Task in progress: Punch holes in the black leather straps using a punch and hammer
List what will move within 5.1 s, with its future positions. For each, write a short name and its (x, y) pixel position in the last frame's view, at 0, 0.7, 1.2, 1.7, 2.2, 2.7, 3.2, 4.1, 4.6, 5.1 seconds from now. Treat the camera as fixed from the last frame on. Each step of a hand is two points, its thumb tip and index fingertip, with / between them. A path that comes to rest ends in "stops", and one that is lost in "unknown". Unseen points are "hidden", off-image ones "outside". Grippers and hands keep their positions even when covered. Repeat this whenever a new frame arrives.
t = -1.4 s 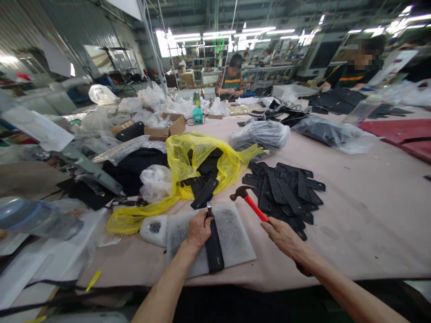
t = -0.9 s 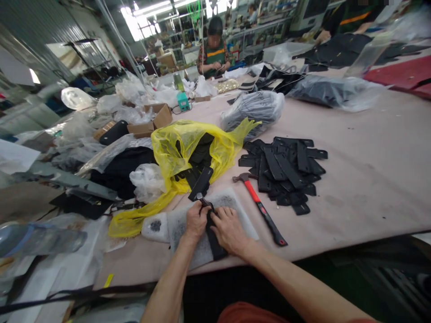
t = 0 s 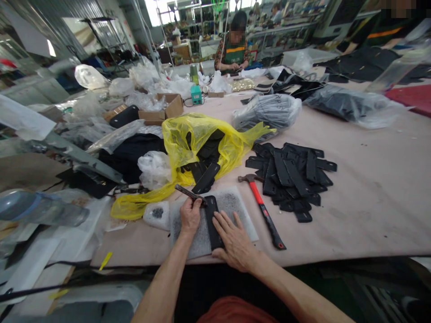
red and black claw hammer: (262, 207) (262, 207) (262, 207) (262, 207) (262, 207) (262, 207) (266, 206) (267, 202) (269, 200) (270, 213)
metal hole punch: (189, 193) (186, 195) (194, 195) (199, 198) (203, 200) (210, 200) (213, 202) (213, 203) (213, 199) (209, 198)
black leather strap: (213, 223) (210, 212) (206, 191) stops
left hand: (199, 199)/(201, 200) (196, 199)/(198, 200) (204, 201)/(205, 199) (209, 203)/(209, 200) (212, 204)/(213, 201) stops
right hand: (213, 253)/(212, 220) (210, 235)/(208, 213) (217, 214)/(215, 199) (221, 209)/(216, 202) (221, 209)/(217, 201) (229, 207)/(226, 199) (256, 202)/(259, 202) unknown

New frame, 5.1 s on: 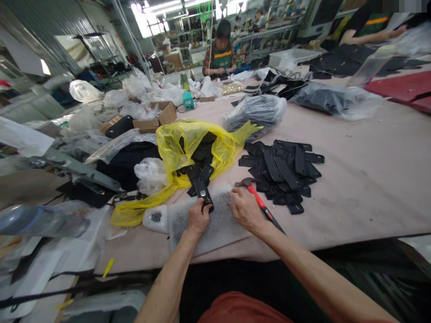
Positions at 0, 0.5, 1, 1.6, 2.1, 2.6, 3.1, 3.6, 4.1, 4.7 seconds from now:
metal hole punch: (205, 198) (187, 197) (185, 198) (184, 198) (184, 198) (182, 197) (183, 198) (193, 195) (195, 195) (203, 194)
black leather strap: (201, 189) (202, 195) (198, 189) (300, 161) stops
black leather strap: (207, 173) (207, 173) (207, 173) (207, 173) (205, 176) (212, 220) (209, 218) (207, 215) (208, 213) (212, 221)
left hand: (208, 205)/(209, 202) (197, 200)/(198, 199) (194, 202)/(195, 200) (192, 202)/(194, 201) (192, 202)/(194, 202) (192, 201)/(193, 202) (192, 201)/(194, 202) (202, 198)/(204, 195) (204, 198)/(205, 196) (205, 200)/(208, 197)
right hand: (231, 204)/(229, 195) (214, 211)/(212, 206) (203, 192)/(203, 185) (248, 164)/(251, 158) (214, 164)/(215, 167) (208, 196)/(208, 194) (206, 227)/(209, 208) (203, 228)/(210, 207) (204, 227)/(211, 206) (258, 205)/(260, 201)

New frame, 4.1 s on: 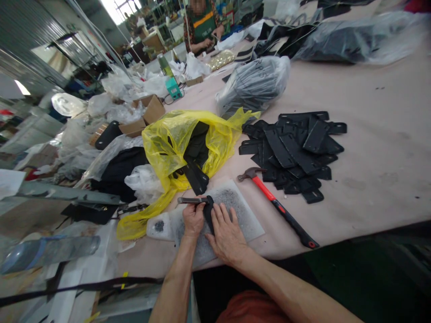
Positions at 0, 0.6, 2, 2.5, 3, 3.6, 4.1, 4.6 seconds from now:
red and black claw hammer: (275, 202) (275, 201) hidden hidden (268, 188) stops
metal hole punch: (192, 200) (202, 197) (203, 198) (193, 197) (182, 195) (186, 203) stops
black leather strap: (210, 216) (215, 226) (215, 226) (214, 227) (212, 228) (214, 227) stops
right hand: (207, 234)/(211, 210) (265, 200)/(267, 194) unknown

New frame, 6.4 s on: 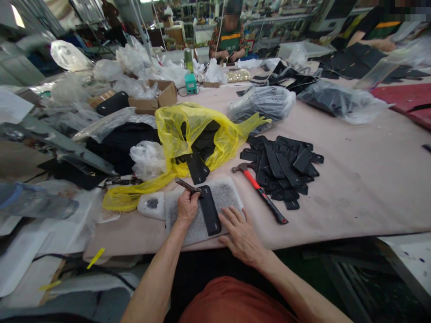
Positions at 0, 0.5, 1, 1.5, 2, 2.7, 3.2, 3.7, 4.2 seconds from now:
red and black claw hammer: (260, 190) (260, 190) (260, 190) (260, 190) (260, 190) (260, 190) (259, 194) (285, 178) (260, 198)
metal hole punch: (189, 187) (187, 188) (191, 190) (193, 192) (193, 193) (202, 193) (205, 191) (207, 190) (209, 195)
black leather strap: (209, 210) (201, 185) (202, 184) stops
left hand: (197, 192)/(198, 191) (197, 193)/(198, 191) (202, 196)/(203, 194) (204, 197)/(205, 193) (205, 197)/(205, 193) (205, 197)/(209, 194) stops
right hand: (224, 236)/(219, 217) (208, 203)/(208, 190) (212, 204)/(210, 191) (212, 204)/(211, 190) (213, 204)/(211, 190) (213, 203)/(211, 190) (257, 197)/(259, 196) (269, 183)/(271, 190) (256, 197)/(267, 203)

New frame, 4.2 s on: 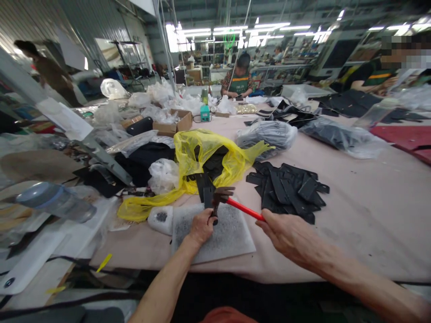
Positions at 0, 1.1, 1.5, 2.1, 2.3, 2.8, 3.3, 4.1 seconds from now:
metal hole punch: (215, 214) (209, 208) (195, 200) stops
black leather strap: (209, 199) (209, 199) (209, 203) (208, 204) (209, 204) (208, 207) (212, 208) (210, 209)
left hand: (212, 217)/(215, 215) (212, 216)/(215, 213) (206, 208)/(207, 207) (204, 208)/(206, 206) (204, 208)/(206, 207) (202, 209)/(203, 208) stops
right hand: (260, 217)/(270, 224) (226, 222)/(224, 214) (219, 222)/(218, 217) (216, 220)/(215, 221) (219, 218)/(217, 218) (217, 217)/(214, 206) (216, 226)/(215, 217) (211, 201)/(215, 193)

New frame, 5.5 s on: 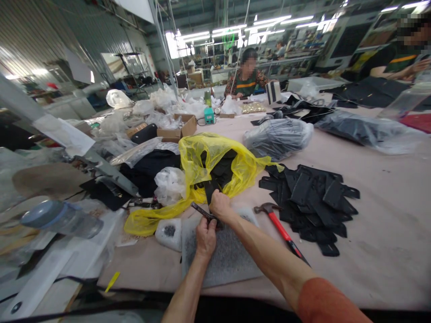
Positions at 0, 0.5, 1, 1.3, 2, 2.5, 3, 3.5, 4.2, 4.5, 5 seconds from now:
red and black claw hammer: (287, 238) (287, 238) (287, 238) (287, 238) (287, 238) (287, 238) (287, 238) (287, 238) (292, 246) (292, 239) (300, 209)
metal hole punch: (203, 213) (204, 212) (203, 215) (201, 216) (212, 216) (215, 217) (219, 218) (221, 219) (224, 218) stops
black leather strap: (212, 191) (211, 191) (233, 223) (228, 251) (229, 252) (229, 252) (229, 251) (229, 252) stops
left hand: (213, 221)/(215, 220) (213, 221)/(215, 220) (212, 221)/(213, 221) (212, 220)/(212, 221) (222, 223)/(224, 220) (225, 223)/(226, 221) (227, 224)/(229, 221) stops
right hand: (214, 203)/(216, 196) (215, 200)/(216, 195) (238, 223)/(233, 212) (232, 256)/(231, 237) (234, 258)/(231, 236) (236, 258)/(232, 236) (235, 257)/(232, 236) (236, 257)/(232, 235) (289, 243)/(292, 242) (286, 226)/(290, 235) (287, 222)/(294, 230)

